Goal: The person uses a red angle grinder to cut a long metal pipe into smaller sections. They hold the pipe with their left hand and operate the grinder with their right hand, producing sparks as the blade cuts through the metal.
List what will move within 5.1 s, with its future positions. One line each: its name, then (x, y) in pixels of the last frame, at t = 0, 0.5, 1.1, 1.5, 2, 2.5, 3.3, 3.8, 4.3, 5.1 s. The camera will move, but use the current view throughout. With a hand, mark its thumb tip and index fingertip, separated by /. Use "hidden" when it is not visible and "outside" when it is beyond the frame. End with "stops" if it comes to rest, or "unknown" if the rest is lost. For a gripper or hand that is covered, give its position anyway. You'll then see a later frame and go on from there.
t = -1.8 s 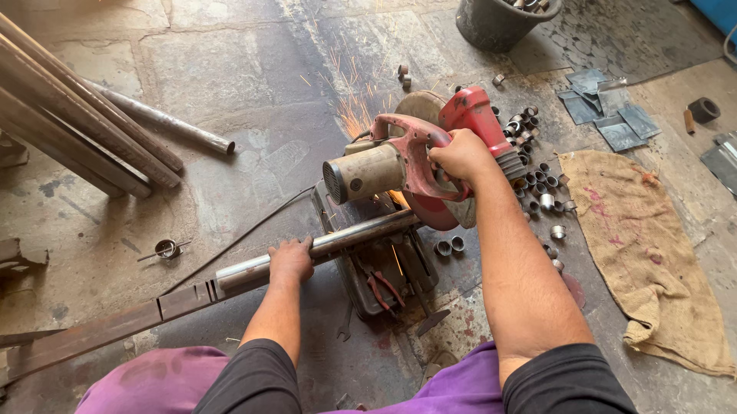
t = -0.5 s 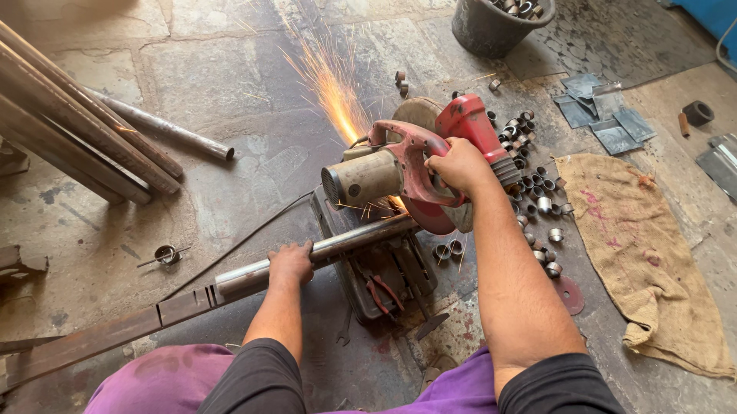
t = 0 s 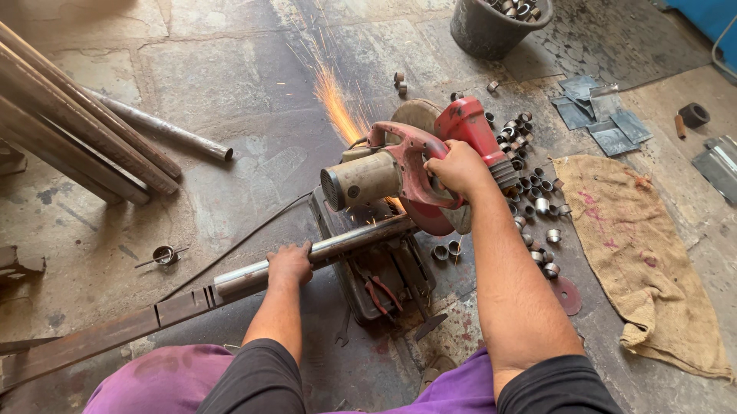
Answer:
red chop saw: (410, 171) (410, 173) (412, 175) (412, 177) (413, 180) (413, 183) (414, 189) stops
right hand: (427, 167)/(431, 160) (428, 169)/(432, 162) (429, 173)/(435, 166) (430, 176)/(435, 168) (431, 182)/(437, 173) (431, 186)/(437, 177) (431, 195)/(438, 186) (432, 200)/(441, 190) stops

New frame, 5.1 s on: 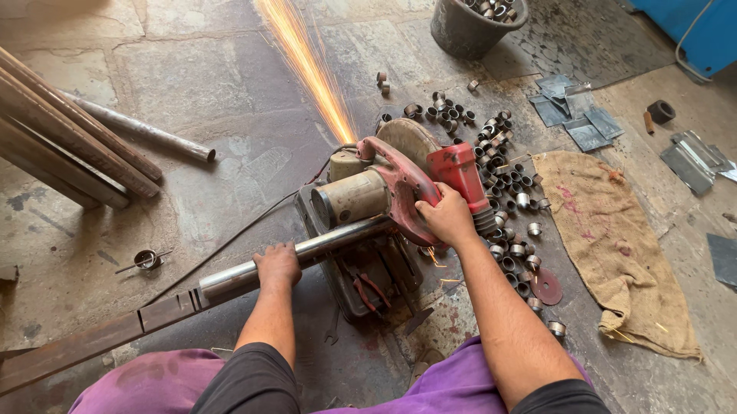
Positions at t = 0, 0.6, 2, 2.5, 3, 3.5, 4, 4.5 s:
red chop saw: (401, 192) (401, 194) (400, 198) (400, 164) stops
shiny steel pipe: (298, 252) (298, 252) (297, 252) (302, 253) (305, 246) (324, 257) (313, 250) (312, 250)
left hand: (287, 264)/(290, 247) (286, 263)/(288, 246) (284, 261)/(289, 245) (283, 266)/(285, 247) (285, 260)/(294, 239) (301, 272)/(313, 245) (301, 270)/(296, 240) (293, 270)/(289, 242)
right hand: (418, 203)/(426, 189) (419, 205)/(426, 192) (419, 217)/(427, 201) (408, 153)/(413, 149) (405, 135)/(411, 134) (406, 137)/(411, 134) (404, 139)/(409, 137) (408, 144)/(411, 141)

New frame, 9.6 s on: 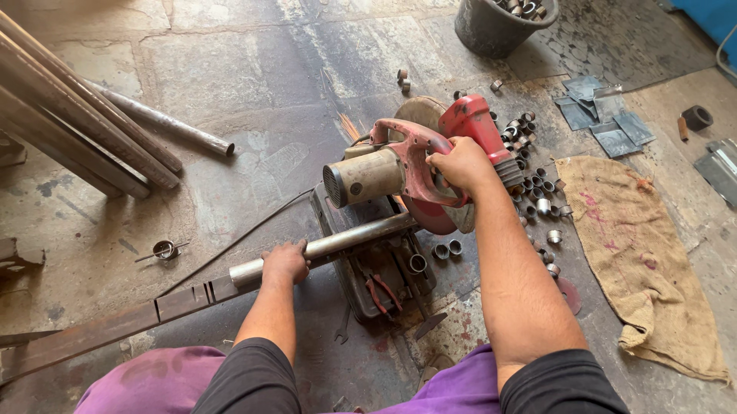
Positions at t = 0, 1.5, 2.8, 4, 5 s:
red chop saw: (413, 167) (412, 151) (415, 157) (414, 158) (413, 162)
shiny steel pipe: (322, 247) (347, 252) (360, 260) (331, 249) (324, 247)
left hand: (307, 264)/(303, 244) (320, 267)/(336, 248) (335, 266)/(353, 250) (311, 268)/(314, 240) (308, 265)/(306, 240)
right hand: (429, 161)/(435, 159) (421, 131)/(428, 130) (425, 138)/(430, 137) (427, 140)/(430, 139) (430, 148)/(432, 148)

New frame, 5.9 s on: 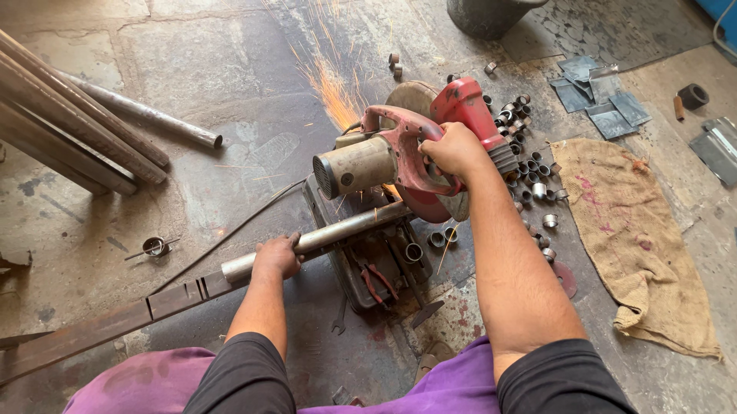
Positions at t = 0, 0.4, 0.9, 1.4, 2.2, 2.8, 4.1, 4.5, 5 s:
red chop saw: (407, 158) (406, 159) (407, 160) (407, 160) (407, 164) (409, 168) (409, 176) stops
right hand: (423, 148)/(425, 147) (423, 152)/(429, 148) (423, 155)/(429, 151) (423, 157)/(429, 152) (425, 164)/(433, 158) (426, 170)/(432, 164) (426, 183)/(435, 175) (427, 187)/(437, 177) (427, 191)/(436, 180)

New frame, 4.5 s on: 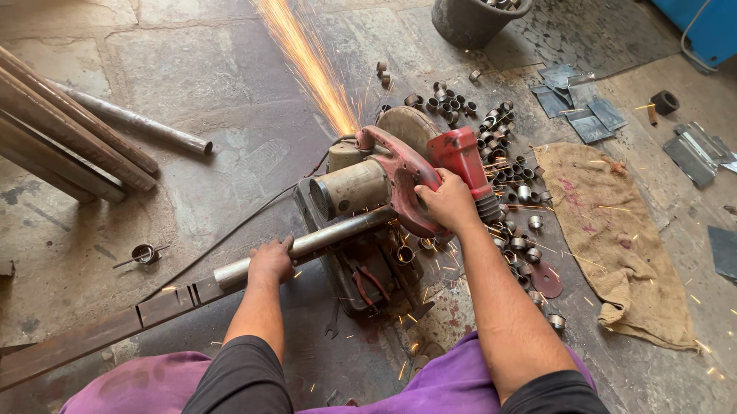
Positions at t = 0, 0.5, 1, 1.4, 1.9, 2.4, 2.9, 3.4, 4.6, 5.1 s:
red chop saw: (401, 179) (400, 183) (401, 184) (400, 184) (402, 186) (399, 165) (400, 149) (397, 151) (393, 152) (395, 161)
left hand: (293, 264)/(291, 238) (293, 264)/(291, 238) (293, 265)/(292, 238) (290, 266)/(290, 233) (283, 263)/(290, 233) (285, 269)/(280, 230) (276, 264)/(283, 238) (288, 265)/(287, 236) stops
right hand: (418, 189)/(427, 179) (417, 193)/(426, 182) (417, 195)/(427, 182) (417, 196)/(426, 184) (418, 198)/(428, 186) (413, 156)/(418, 150) (409, 125)/(415, 125) (406, 128)/(413, 127) (407, 133)/(410, 135) (411, 148)/(412, 153)

